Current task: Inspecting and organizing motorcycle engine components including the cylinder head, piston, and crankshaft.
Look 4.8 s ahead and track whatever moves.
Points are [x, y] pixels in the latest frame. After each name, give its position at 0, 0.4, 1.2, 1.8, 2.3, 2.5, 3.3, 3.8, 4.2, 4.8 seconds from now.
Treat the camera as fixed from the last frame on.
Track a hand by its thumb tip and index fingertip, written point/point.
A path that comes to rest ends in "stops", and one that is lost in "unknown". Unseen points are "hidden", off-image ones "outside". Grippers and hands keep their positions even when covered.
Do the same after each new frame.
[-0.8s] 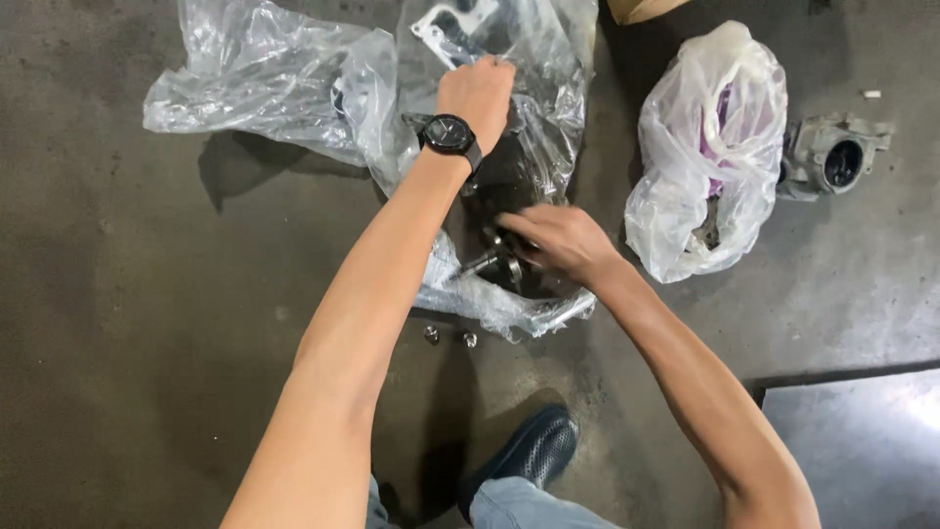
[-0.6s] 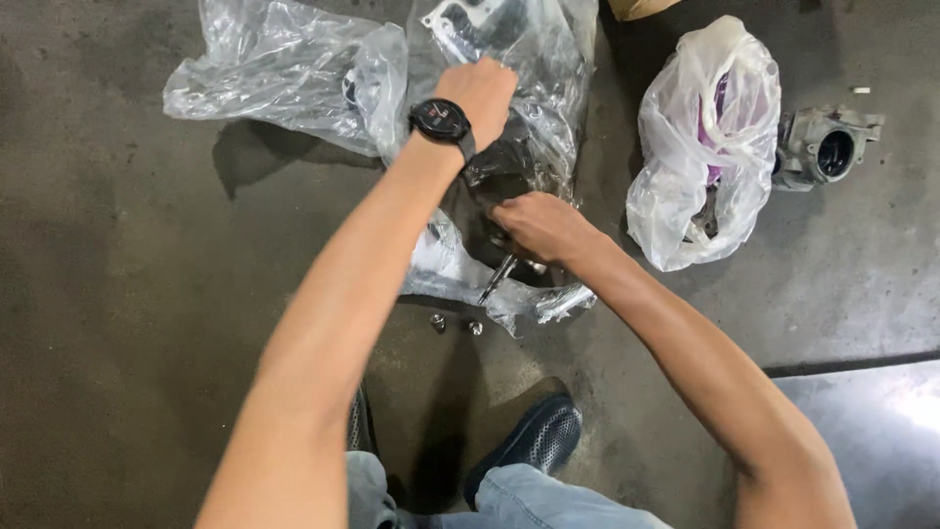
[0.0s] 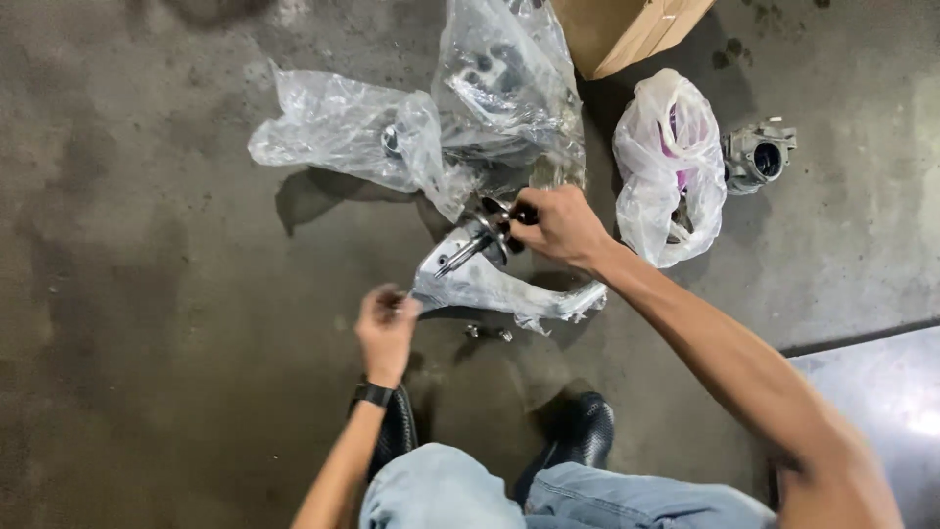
steel crankshaft with connecting rod: [488, 234] [426, 252] [491, 301] [578, 349] [567, 350] [564, 352] [571, 346] [550, 330] [511, 299] [379, 119]
left hand: [410, 300]/[393, 283] [468, 295]/[430, 242] [499, 317]/[454, 265] [502, 309]/[563, 295] [495, 308]/[552, 299] [489, 311]/[545, 298] [505, 324]/[514, 299] [500, 320]/[508, 302] [488, 298]/[496, 281] [345, 278]/[344, 261]
right hand: [513, 223]/[519, 210] [517, 234]/[516, 232] [652, 275]/[632, 261] [623, 359]/[624, 330] [617, 361]/[626, 331] [625, 366]/[629, 333] [797, 268]/[661, 221] [681, 318]/[664, 286] [603, 303]/[605, 281] [403, 83]/[416, 85]

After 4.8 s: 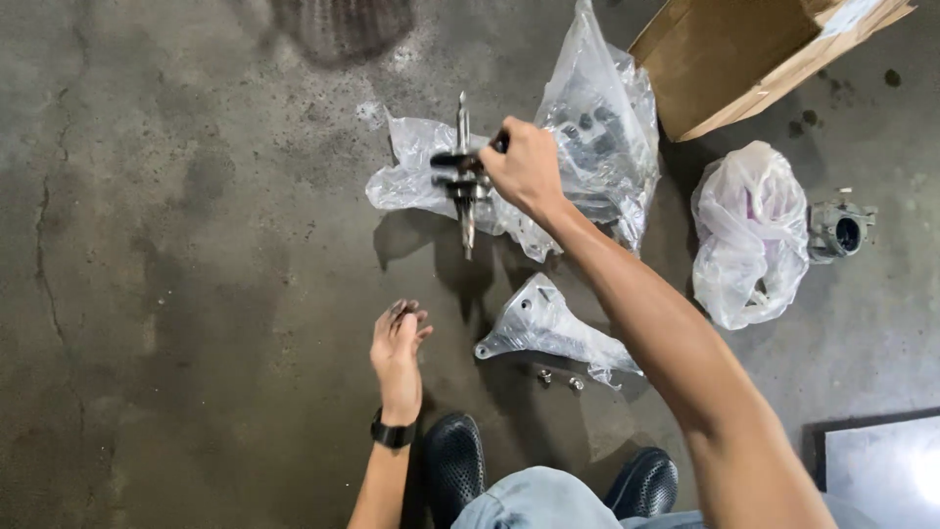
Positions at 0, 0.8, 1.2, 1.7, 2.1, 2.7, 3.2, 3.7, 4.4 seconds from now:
steel crankshaft with connecting rod: [464, 175] [430, 154] stops
large clear oil-stained plastic bag: [602, 132] [571, 176] [572, 174] [589, 172] [564, 179] [549, 137] [531, 161] stops
left hand: [407, 320]/[404, 302] [422, 277]/[424, 271] [449, 290]/[452, 286] [471, 302]/[472, 298] [523, 303]/[516, 294] [529, 194]/[532, 176] [497, 121]/[491, 116] [514, 124]/[500, 124] [488, 134]/[485, 135]
right hand: [491, 146]/[501, 147] [503, 227]/[498, 209] [506, 224]/[506, 211] [579, 259]/[583, 253] [614, 258]/[616, 224] [602, 203]/[618, 174] [591, 179]/[611, 144] [549, 230]/[536, 209] [605, 210]/[610, 188]

